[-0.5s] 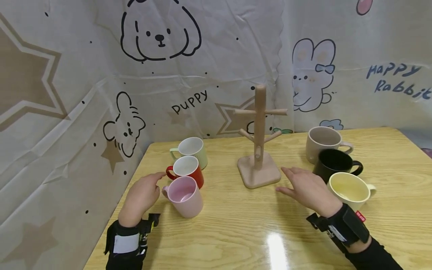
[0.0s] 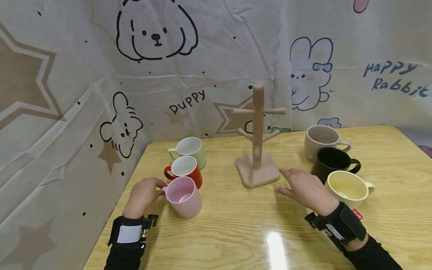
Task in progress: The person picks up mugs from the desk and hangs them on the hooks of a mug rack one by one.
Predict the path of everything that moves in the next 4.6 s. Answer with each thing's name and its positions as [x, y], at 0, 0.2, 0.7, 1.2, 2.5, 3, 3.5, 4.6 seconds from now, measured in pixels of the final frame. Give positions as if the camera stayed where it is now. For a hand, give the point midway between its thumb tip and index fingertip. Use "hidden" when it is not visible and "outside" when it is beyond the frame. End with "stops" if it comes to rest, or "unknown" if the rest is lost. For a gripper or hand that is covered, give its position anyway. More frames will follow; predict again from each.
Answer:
pink mug: [184, 197] [185, 197] [198, 197] [220, 193] [264, 196] [262, 194] [265, 184] [265, 173]
left hand: [164, 189] [166, 189] [180, 186] [202, 182] [240, 179] [239, 178] [229, 163] [225, 167]
right hand: [271, 179] [271, 178] [272, 179] [273, 177] [270, 167] [254, 180] [260, 174] [263, 162]

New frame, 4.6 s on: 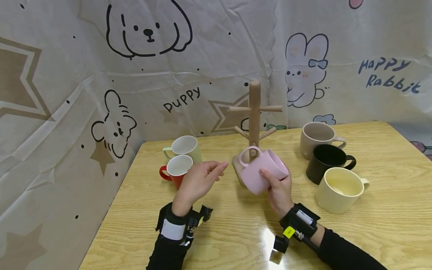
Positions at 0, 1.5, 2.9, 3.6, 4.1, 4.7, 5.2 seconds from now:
pink mug: [262, 172] [255, 167] [255, 167] [255, 165] [239, 158] [235, 153] [232, 146]
left hand: [221, 166] [224, 169] [224, 174] stops
right hand: [260, 161] [258, 162] [247, 88] [245, 94] stops

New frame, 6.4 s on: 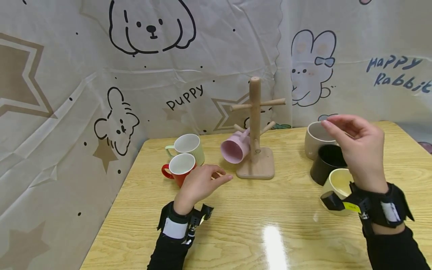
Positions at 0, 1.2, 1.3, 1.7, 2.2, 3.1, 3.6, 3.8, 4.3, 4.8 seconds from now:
right hand: [316, 123] [276, 174] [277, 174] [278, 174] [277, 175] [276, 176] stops

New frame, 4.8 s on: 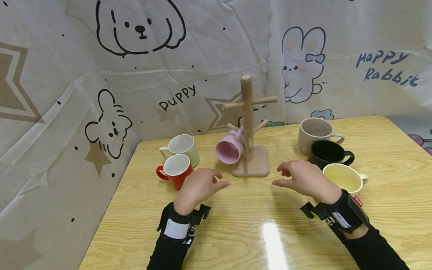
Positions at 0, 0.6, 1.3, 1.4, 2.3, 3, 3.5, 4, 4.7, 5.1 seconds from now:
left hand: [221, 180] [221, 179] [220, 180] [220, 180] [221, 180] [222, 180] [222, 181] [220, 181] [176, 155] [156, 164]

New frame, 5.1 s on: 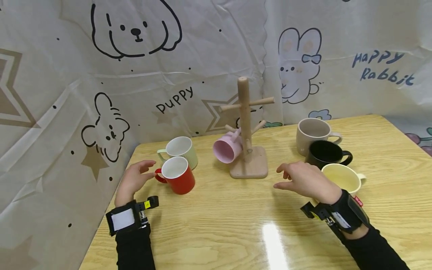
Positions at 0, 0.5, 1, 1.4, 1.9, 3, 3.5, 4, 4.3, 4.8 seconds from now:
red mug with white interior: [178, 175] [178, 175] [187, 174] [188, 174] [197, 183] [246, 198] [245, 191] [247, 192] [250, 191] [252, 187]
left hand: [153, 166] [158, 172] [169, 167] [171, 168] [180, 171] [221, 183] [220, 179] [224, 180] [226, 178] [217, 170]
right hand: [269, 178] [269, 179] [269, 180] [268, 180] [269, 179] [272, 177] [258, 165] [240, 178] [241, 178] [246, 174]

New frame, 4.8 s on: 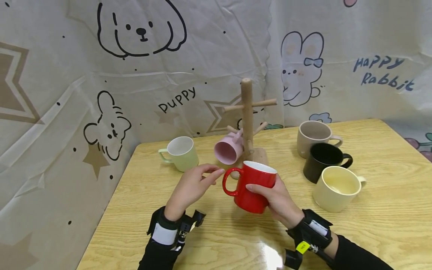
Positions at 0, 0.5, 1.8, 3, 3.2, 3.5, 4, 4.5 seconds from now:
red mug with white interior: [254, 187] [266, 171] [254, 162] stops
left hand: [219, 170] [215, 173] [218, 178] [215, 178] [213, 177] stops
right hand: [247, 174] [262, 161] [252, 157] [284, 145] [291, 141] [294, 138] [286, 103] [235, 90]

